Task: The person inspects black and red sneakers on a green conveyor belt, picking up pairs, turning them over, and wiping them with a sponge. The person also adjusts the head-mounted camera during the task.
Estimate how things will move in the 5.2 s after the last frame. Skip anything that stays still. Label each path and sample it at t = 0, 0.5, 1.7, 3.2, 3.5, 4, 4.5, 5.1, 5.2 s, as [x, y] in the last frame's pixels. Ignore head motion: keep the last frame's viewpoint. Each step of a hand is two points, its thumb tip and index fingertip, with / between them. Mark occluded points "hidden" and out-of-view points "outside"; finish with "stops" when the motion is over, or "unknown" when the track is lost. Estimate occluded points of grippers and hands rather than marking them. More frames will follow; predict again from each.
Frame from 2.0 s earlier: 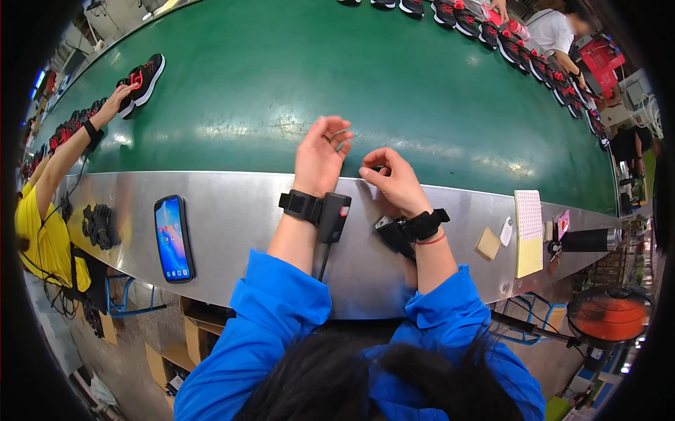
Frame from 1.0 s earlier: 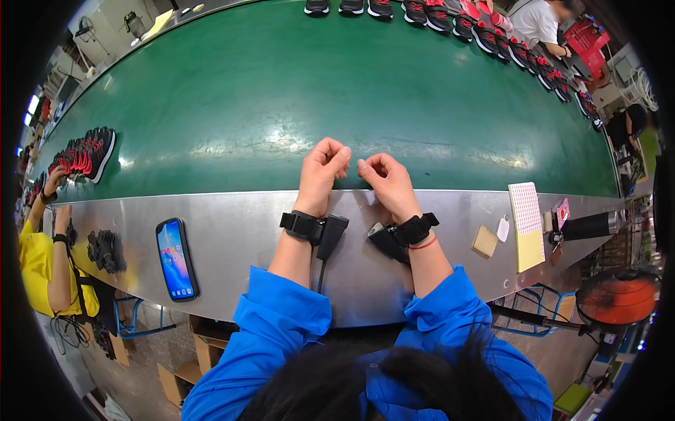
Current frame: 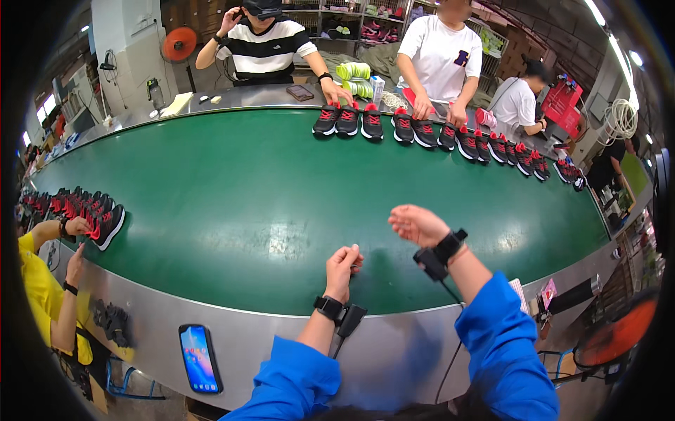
black and red sneaker: [403, 126] [403, 126] [403, 126] [349, 228] [339, 225] [333, 231] [330, 234] [328, 235] [325, 239]
black and red sneaker: [371, 123] [371, 123] [371, 123] [395, 229] [392, 226] [398, 231] [390, 236] [369, 241] [369, 245]
left hand: [361, 248]/[364, 254] [362, 263]/[363, 274] [301, 257]/[299, 254] [346, 265]/[350, 243] [337, 270]/[326, 233] [341, 266]/[313, 236] [349, 265]/[315, 243] [324, 250]/[315, 250] [318, 252]/[308, 248]
right hand: [398, 213]/[395, 213] [392, 140]/[406, 135] [392, 214]/[388, 196] [410, 257]/[396, 248] [406, 262]/[415, 229] [402, 262]/[425, 234] [395, 261]/[414, 239] [391, 266]/[385, 252] [387, 271]/[389, 250]

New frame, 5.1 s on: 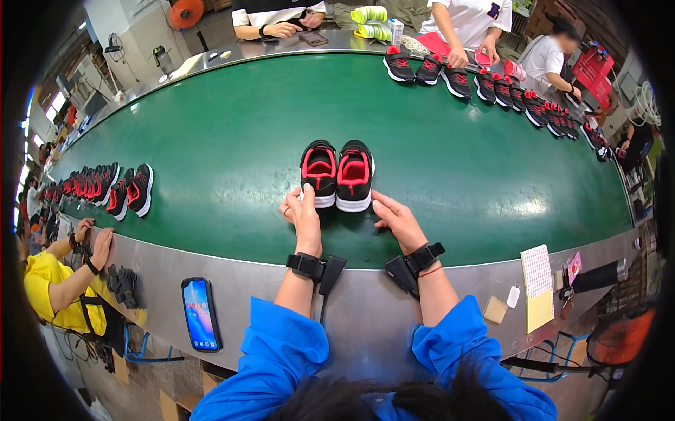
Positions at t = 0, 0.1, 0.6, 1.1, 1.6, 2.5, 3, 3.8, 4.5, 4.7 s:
black and red sneaker: [319, 174] [316, 178] [313, 174] [179, 160] [168, 174] stops
black and red sneaker: [354, 176] [353, 180] [347, 167] [205, 149] [190, 168] stops
black and red sneaker: [428, 71] [428, 71] [428, 71] [428, 71] [428, 71] [381, 70] [306, 159] [344, 154] stops
black and red sneaker: [399, 67] [399, 67] [399, 67] [399, 67] [399, 67] [362, 84] [355, 186] [389, 154] [396, 142] [395, 142]
left hand: [304, 185]/[300, 186] [298, 187]/[292, 184] [281, 196]/[285, 193] [291, 202]/[293, 204] [290, 199]/[299, 202] [319, 201]/[320, 206] [308, 188]/[292, 181] [331, 193]/[336, 175] [340, 200]/[313, 163] [347, 197]/[314, 163]
right hand: [375, 203]/[373, 189] [371, 209]/[377, 187] [317, 216]/[321, 194] [173, 193]/[176, 144] [334, 121]/[331, 115] [387, 95]/[389, 84] [378, 196]/[382, 181] [407, 173]/[389, 167] [404, 176]/[417, 148] [404, 175]/[421, 147]

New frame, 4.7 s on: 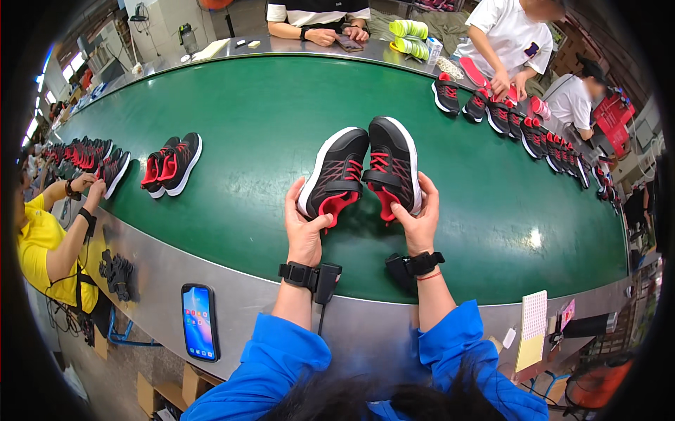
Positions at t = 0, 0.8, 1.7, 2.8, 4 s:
black and red sneaker: [334, 175] [345, 185] [335, 173] [170, 181] [170, 181]
black and red sneaker: [392, 167] [395, 182] [386, 179] [138, 155] [138, 155]
left hand: [333, 218]/[304, 178] [343, 208]/[321, 189] [329, 198]/[339, 186] [301, 210]/[296, 199] [308, 209]/[313, 208]
right hand: [396, 203]/[419, 176] [394, 205]/[417, 183] [413, 199]/[403, 188] [392, 217]/[400, 193] [265, 169]/[265, 147]

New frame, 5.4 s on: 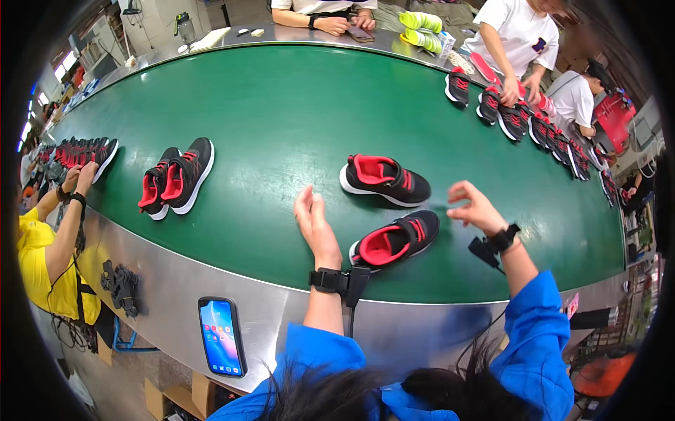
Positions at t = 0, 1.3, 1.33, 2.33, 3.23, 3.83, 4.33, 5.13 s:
black and red sneaker: [385, 180] [364, 173] [368, 175] [372, 181] [365, 187] [380, 176] [364, 191] [260, 145]
black and red sneaker: [395, 241] [387, 199] [389, 200] [418, 189] [423, 190] [420, 177] [403, 197] [306, 149]
left hand: [316, 197]/[310, 187] [358, 200]/[350, 203] [359, 201]/[350, 204] [358, 218]/[370, 196] [365, 215]/[341, 184] [364, 202]/[361, 191] [311, 202]/[325, 196] [348, 201]/[353, 200]
right hand: [450, 213]/[452, 193] [395, 211]/[409, 199] [394, 213]/[408, 200] [436, 219]/[421, 197] [427, 218]/[454, 188] [443, 207]/[425, 193] [422, 223]/[433, 203] [264, 179]/[275, 151]

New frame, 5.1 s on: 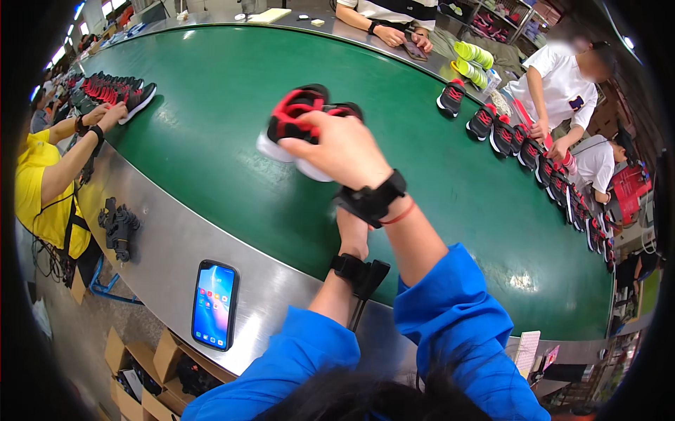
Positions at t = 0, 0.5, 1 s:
black and red sneaker: [292, 119] [241, 136] [241, 136]
black and red sneaker: [332, 132] [278, 141] [278, 141]
left hand: [357, 194]/[362, 194] [380, 204]/[384, 207] [386, 210]/[390, 215]
right hand: [289, 145]/[304, 126] [420, 113]/[416, 109] [451, 108]/[448, 110]

